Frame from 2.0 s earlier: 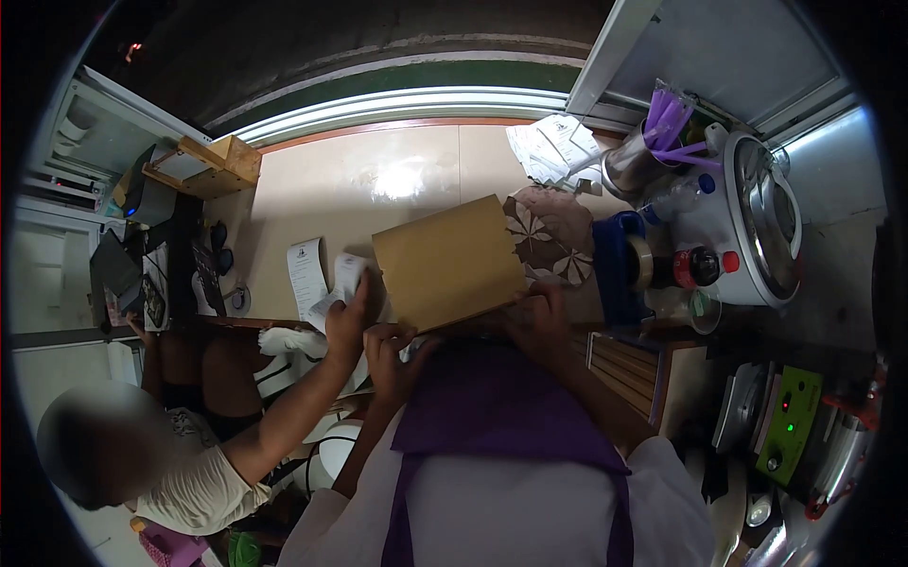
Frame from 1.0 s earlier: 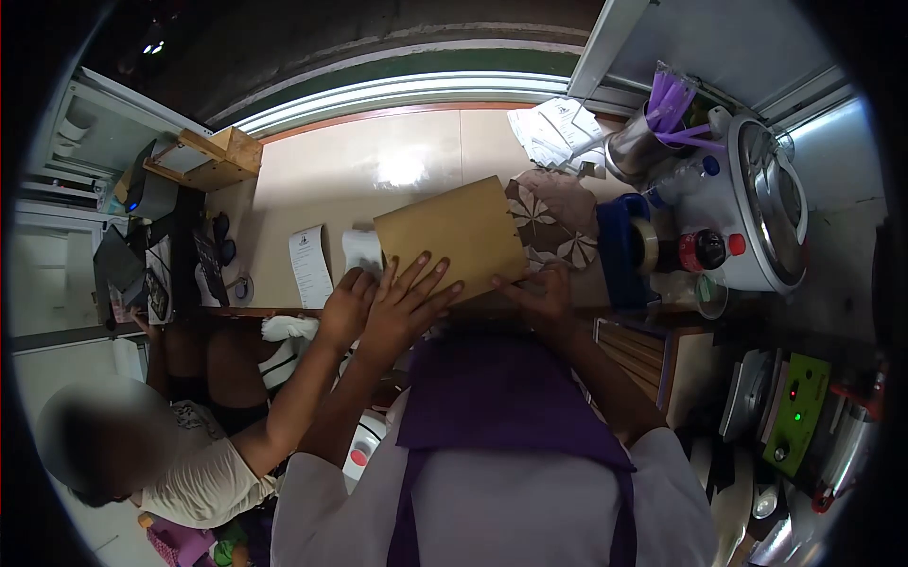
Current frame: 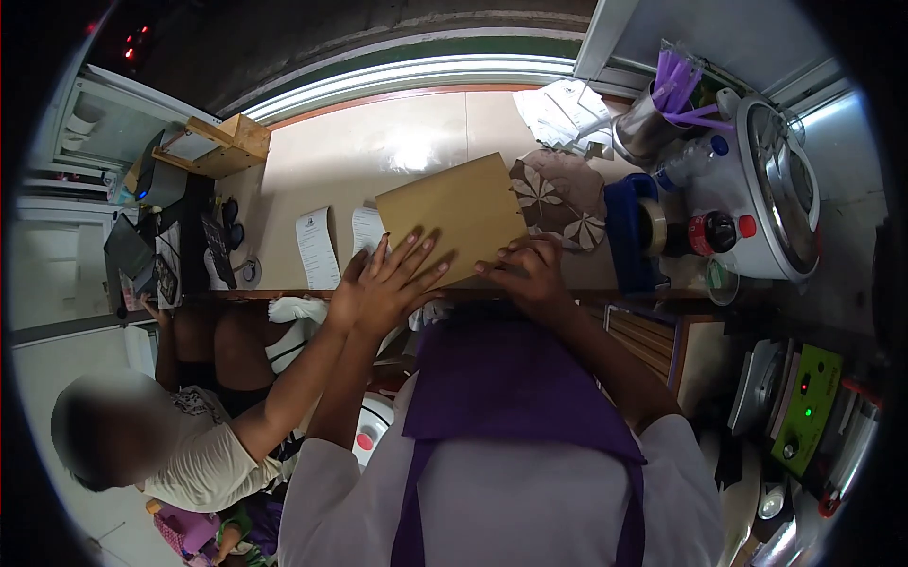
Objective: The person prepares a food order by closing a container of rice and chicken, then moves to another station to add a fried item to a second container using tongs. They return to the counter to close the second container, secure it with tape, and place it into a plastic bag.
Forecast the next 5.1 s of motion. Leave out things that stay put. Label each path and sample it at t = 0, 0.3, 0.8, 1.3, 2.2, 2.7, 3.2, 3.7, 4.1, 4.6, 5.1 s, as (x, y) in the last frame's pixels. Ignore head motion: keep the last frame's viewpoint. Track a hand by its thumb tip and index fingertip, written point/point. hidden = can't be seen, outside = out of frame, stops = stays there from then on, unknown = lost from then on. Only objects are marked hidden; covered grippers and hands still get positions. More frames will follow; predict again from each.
left hand: (433, 292)/(440, 260) (418, 298)/(419, 285) (415, 301)/(418, 296) (448, 283)/(452, 266) (451, 280)/(466, 219) (448, 282)/(455, 221) (448, 282)/(458, 225) (459, 266)/(456, 193) (483, 270)/(486, 212) (461, 318)/(453, 289) (438, 323)/(432, 320)
right hand: (499, 276)/(484, 268) (492, 278)/(479, 271) (483, 284)/(469, 278) (658, 265)/(660, 258) (657, 295)/(654, 301) (483, 296)/(480, 306) (475, 267)/(473, 276) (473, 279)/(481, 277) (504, 297)/(505, 299) (471, 332)/(477, 328) (479, 333)/(487, 352)

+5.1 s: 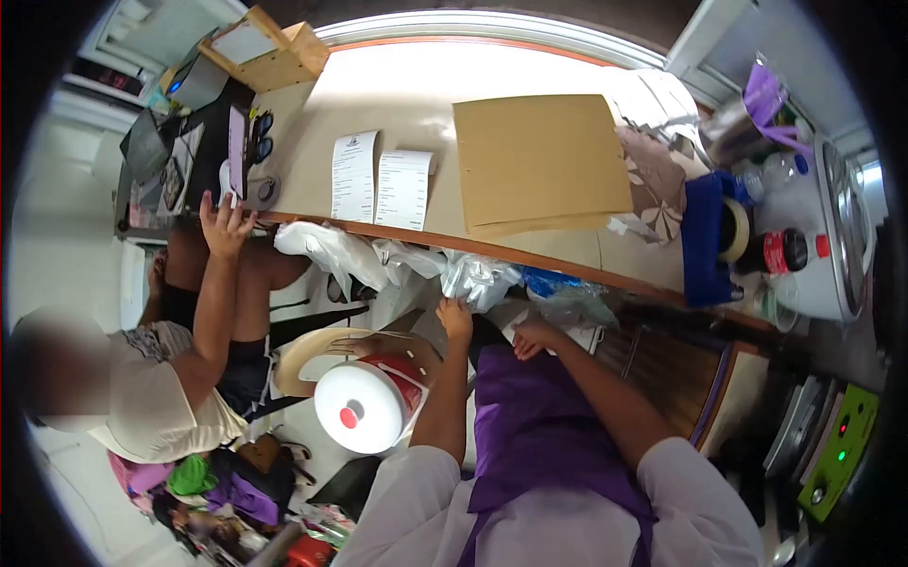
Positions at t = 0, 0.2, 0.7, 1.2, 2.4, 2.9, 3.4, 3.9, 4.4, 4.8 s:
translucent white plastic bag: (475, 282) (480, 288) (472, 333) (472, 366) (463, 413) (474, 414) (419, 486) (359, 511) (388, 468) (415, 427)
left hand: (464, 302)/(458, 296) (474, 318)/(470, 317) (481, 383)/(481, 374) (458, 426)/(467, 423) (442, 430)/(426, 419) (495, 436)/(469, 398) (390, 473)/(411, 453) (303, 489)/(295, 484) (419, 473)/(415, 460) (395, 432)/(399, 423)
right hand: (509, 321)/(512, 345) (506, 351)/(508, 355) (492, 393)/(491, 383) (505, 413)/(501, 411) (501, 457)/(503, 454) (465, 509)/(463, 499) (432, 469)/(437, 444) (394, 488)/(404, 476) (413, 462)/(417, 456) (429, 404)/(430, 403)

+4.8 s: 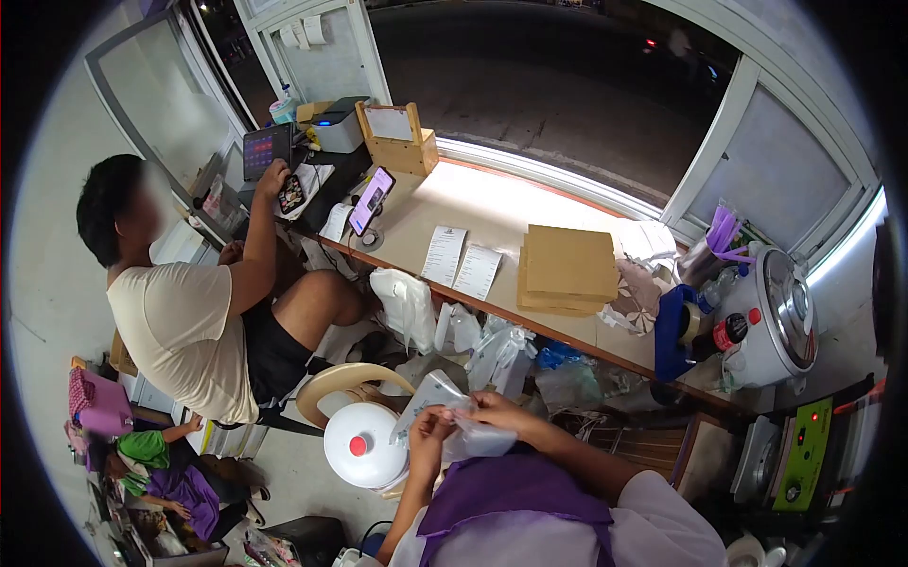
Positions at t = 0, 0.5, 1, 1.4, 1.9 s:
translucent white plastic bag: (454, 421) (428, 381) (403, 395) (375, 427) (392, 450)
left hand: (444, 414)/(446, 411) (389, 405)/(344, 380) (412, 445)/(392, 398) (357, 452)/(323, 414) (334, 440)/(297, 425)
right hand: (465, 411)/(466, 410) (461, 342)/(460, 345) (442, 405)/(432, 387) (432, 418)/(419, 385) (439, 451)/(396, 428)

